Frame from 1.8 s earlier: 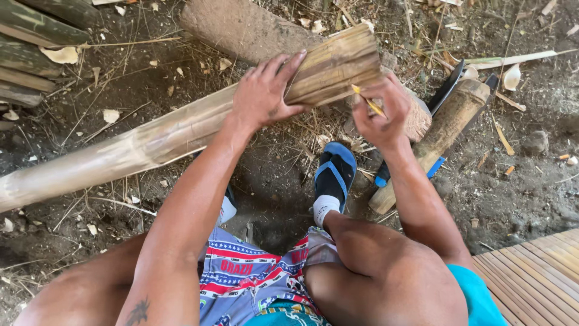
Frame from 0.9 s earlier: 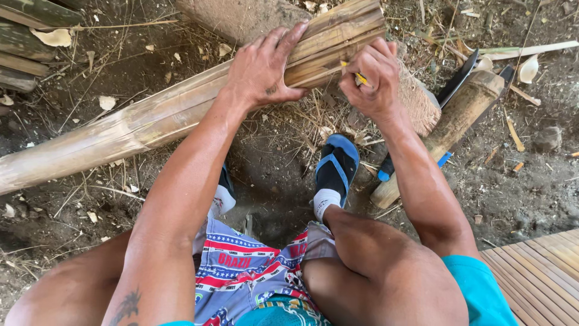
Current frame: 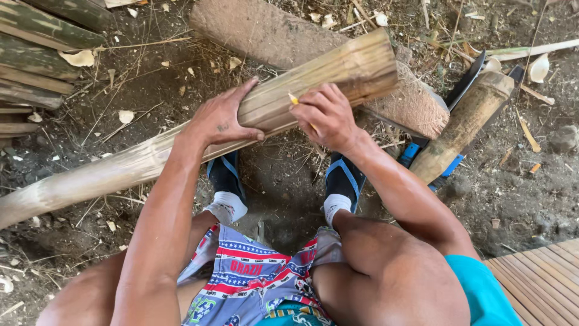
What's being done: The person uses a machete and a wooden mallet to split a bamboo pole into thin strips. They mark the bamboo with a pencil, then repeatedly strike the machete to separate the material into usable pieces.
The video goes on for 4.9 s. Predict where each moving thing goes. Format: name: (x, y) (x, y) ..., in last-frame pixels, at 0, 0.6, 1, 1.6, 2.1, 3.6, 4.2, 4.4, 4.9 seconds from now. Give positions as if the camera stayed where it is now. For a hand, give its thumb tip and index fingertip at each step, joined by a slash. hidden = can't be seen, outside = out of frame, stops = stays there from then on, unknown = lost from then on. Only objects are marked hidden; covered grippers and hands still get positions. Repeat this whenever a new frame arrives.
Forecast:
long bamboo pole: (194, 140) (270, 161) (355, 82) (205, 228) stops
yellow pencil: (297, 102) (489, 23) (436, 143) (449, 191) (432, 203) (415, 220) (415, 220) hidden hidden
wooden mallet: (460, 131) (460, 131) (460, 131) (460, 131) (460, 131) (471, 83) (315, 98) (343, 89) (348, 96)
pointed machete with blue and black handle: (454, 95) (454, 95) (454, 95) (454, 95) (417, 126) (312, 22) (165, 51) (196, 56) (213, 67)
left hand: (263, 146)/(254, 80) (374, 90)/(366, 6) (364, 93)/(381, 46) (410, 131)/(422, 95) (408, 166)/(416, 152) (307, 121)/(300, 108) (182, 130)/(177, 122) (201, 138)/(193, 119) (203, 151)/(201, 135)
right hand: (295, 110)/(296, 108) outside (431, 138)/(434, 136) (452, 196)/(453, 196) (434, 209)/(437, 211) (441, 172)/(501, 108) (300, 188)/(326, 118) (316, 172)/(344, 110) (338, 170)/(357, 137)

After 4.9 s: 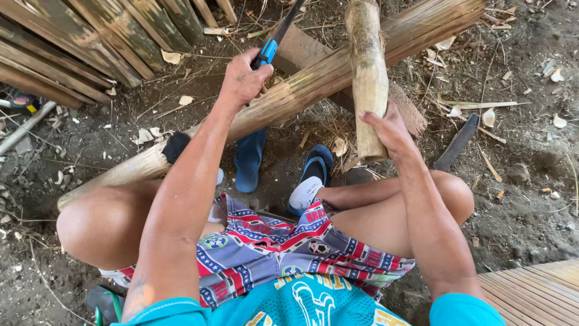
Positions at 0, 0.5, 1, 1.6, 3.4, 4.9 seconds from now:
wooden mallet: (368, 77) (350, 60) (376, 86) (387, 87) (500, 72) (242, 131)
pointed machete with blue and black handle: (276, 38) (278, 44) (284, 52) (267, 71) hidden (155, 89)
left hand: (269, 68)/(267, 63) (265, 76)/(264, 69) (251, 77)/(256, 64) (234, 89)/(240, 79) unknown
right hand: (361, 116)/(374, 102) (346, 105)/(382, 77) (375, 130)/(389, 107) (379, 121)/(390, 108) (493, 73)/(502, 68) (248, 160)/(259, 143)

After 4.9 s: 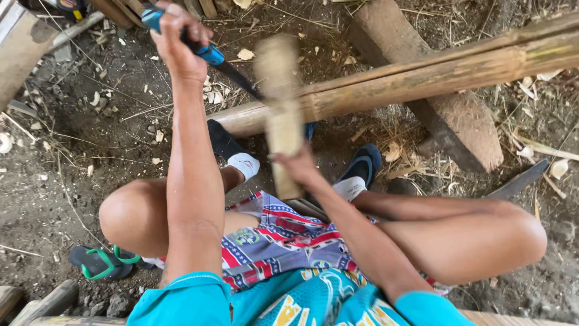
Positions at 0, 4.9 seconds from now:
wooden mallet: (282, 116) (294, 105)
left hand: (175, 17)/(177, 22) outside
right hand: (281, 149)/(296, 133) (308, 139)/(295, 138)

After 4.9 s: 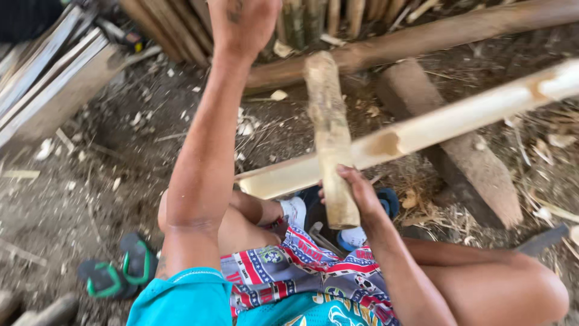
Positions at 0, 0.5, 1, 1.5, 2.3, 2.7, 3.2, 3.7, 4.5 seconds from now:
long bamboo pole: (421, 131) (421, 131) (421, 131) (421, 131) (421, 131) (421, 131) (421, 131) (421, 131) (574, 56)
wooden mallet: (331, 138) outside outside outside outside stops
pointed machete with blue and black handle: hidden (502, 138) outside outside (533, 247) stops
broad machete with blue handle: (541, 241) (541, 241) (541, 241) (541, 241) outside outside outside outside (542, 177)
left hand: outside (542, 182)/outside outside (536, 308)/outside (491, 262)/(491, 261) (482, 207)/(487, 204) (476, 158)/(488, 145) (483, 118)/(493, 102) outside/(551, 18)
right hand: (341, 169)/(329, 168) (543, 257)/(524, 228) outside outside (509, 287)/(535, 294) (533, 291)/(543, 297) (533, 242)/(546, 230) (485, 194)/(485, 196) (463, 200)/(463, 203)

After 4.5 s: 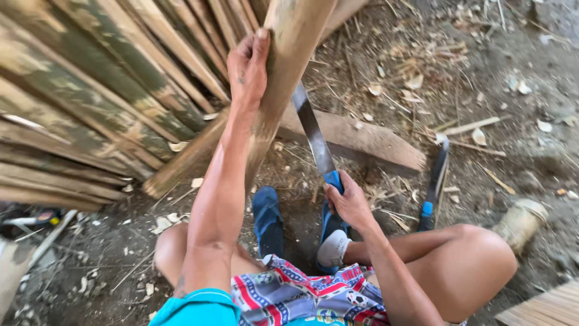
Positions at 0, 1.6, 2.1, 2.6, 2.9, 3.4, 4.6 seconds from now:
long bamboo pole: (282, 68) (160, 79) (179, 52) (183, 57) (190, 61) hidden (212, 47)
broad machete with blue handle: (317, 145) (248, 142) (247, 139) (275, 191) (313, 87) (261, 127) (327, 51)
left hand: (262, 31)/(267, 53) (90, 33)/(85, 24) (138, 7)/(135, 23) (139, 7)/(139, 23) (147, 7)/(147, 22) unknown
right hand: (324, 184)/(328, 186) (268, 191)/(277, 180) (257, 175)/(263, 174) (286, 203)/(292, 204) (270, 175)/(277, 170) (278, 185)/(285, 177) (299, 139)/(302, 144)

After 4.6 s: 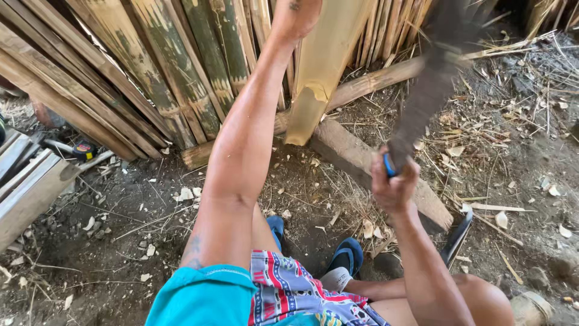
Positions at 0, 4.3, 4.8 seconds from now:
broad machete with blue handle: (421, 95) (376, 207) (378, 202)
right hand: (372, 158)/(371, 164) (374, 230)/(380, 232) (377, 214)/(382, 222)

